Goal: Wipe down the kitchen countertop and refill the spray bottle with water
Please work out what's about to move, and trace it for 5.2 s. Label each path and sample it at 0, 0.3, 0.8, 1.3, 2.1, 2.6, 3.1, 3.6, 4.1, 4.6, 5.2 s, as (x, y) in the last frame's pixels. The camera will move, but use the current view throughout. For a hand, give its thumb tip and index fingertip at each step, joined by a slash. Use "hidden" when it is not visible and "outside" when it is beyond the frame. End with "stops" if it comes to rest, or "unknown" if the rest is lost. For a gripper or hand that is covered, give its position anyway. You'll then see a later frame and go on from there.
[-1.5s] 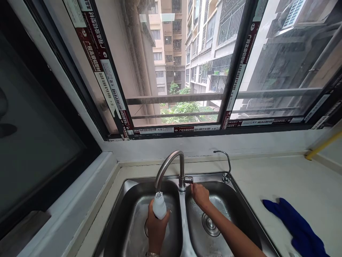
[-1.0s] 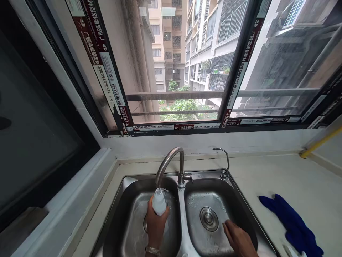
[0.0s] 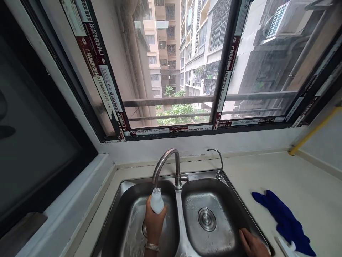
white spray bottle body: (157, 201) (157, 201) (158, 200) (151, 203) (151, 209) (155, 203) (157, 201) stops
left hand: (165, 203)/(153, 195) (165, 204)/(154, 195) (165, 203)/(154, 195) (159, 204)/(148, 196) (160, 209)/(149, 199) (162, 205)/(153, 196) stops

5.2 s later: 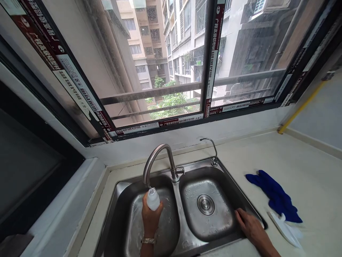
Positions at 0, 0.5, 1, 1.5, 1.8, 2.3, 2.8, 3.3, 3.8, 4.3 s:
white spray bottle body: (153, 199) (154, 198) (153, 200) (153, 199) (153, 199) (147, 204) (136, 212) (147, 221) (150, 219) (152, 210)
left hand: (161, 200)/(150, 194) (161, 200)/(151, 192) (161, 201)/(150, 193) (161, 199)/(151, 193) (161, 200)/(151, 193) (157, 203)/(145, 198) (147, 206)/(136, 200) (157, 217)/(147, 207) (160, 215)/(150, 205) (160, 211)/(149, 203)
right hand: (235, 213)/(237, 220) (235, 213)/(236, 218) (235, 213)/(237, 220) (235, 213)/(236, 219) (235, 213)/(237, 219) (235, 213)/(236, 218) (236, 214)/(237, 219) (236, 215)/(238, 220) (236, 214)/(237, 219) (203, 191)/(206, 200)

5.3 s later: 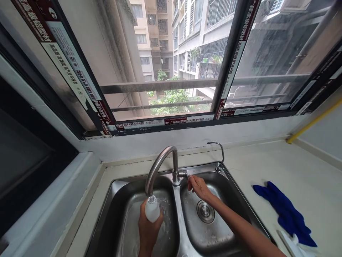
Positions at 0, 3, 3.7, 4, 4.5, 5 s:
white spray bottle body: (152, 210) hidden hidden outside outside outside
white trigger spray head with tube: (292, 246) (292, 246) (292, 246) outside hidden hidden
metal faucet handle: (185, 174) (196, 171) hidden hidden hidden hidden
right hand: (190, 175)/(188, 185) outside outside outside unknown

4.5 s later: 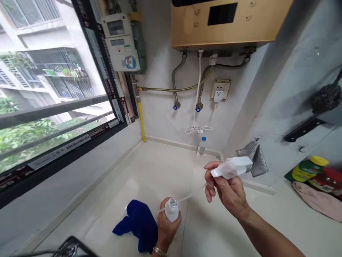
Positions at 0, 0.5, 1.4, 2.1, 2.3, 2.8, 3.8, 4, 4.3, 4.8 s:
white spray bottle body: (172, 211) (170, 216) stops
white trigger spray head with tube: (231, 168) (218, 164) (171, 178) (168, 194) (168, 195) (175, 196) (172, 197) (169, 196) (172, 198) (170, 199)
left hand: (177, 211)/(170, 200) (176, 219)/(168, 206) stops
right hand: (214, 173)/(205, 169) (194, 182)/(192, 194) (160, 196)/(164, 205) (165, 224)/(160, 207) (166, 220)/(162, 202) (164, 214)/(162, 210) (157, 218)/(152, 212) (156, 220)/(151, 214) (163, 225)/(157, 195) (166, 218)/(159, 210)

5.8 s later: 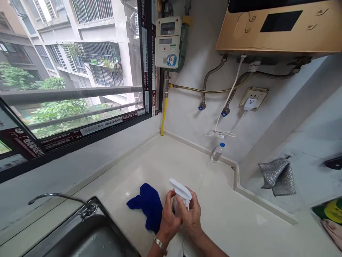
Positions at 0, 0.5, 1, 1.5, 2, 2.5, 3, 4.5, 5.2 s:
white trigger spray head with tube: (181, 190) (179, 190) (181, 189) (182, 188) (183, 188) (184, 188) (185, 189) stops
left hand: (183, 208)/(174, 191) (180, 205)/(175, 194) (180, 206)/(176, 194) (182, 204)/(177, 193) (183, 204)/(177, 193) (185, 205)/(183, 193) (189, 204)/(185, 194) stops
right hand: (179, 198)/(182, 189) (184, 202)/(178, 191) (185, 200)/(180, 187) (185, 200)/(179, 187) (186, 199)/(179, 187) (185, 200)/(178, 185) (184, 200)/(180, 186) (190, 200)/(180, 189) (187, 199)/(183, 188)

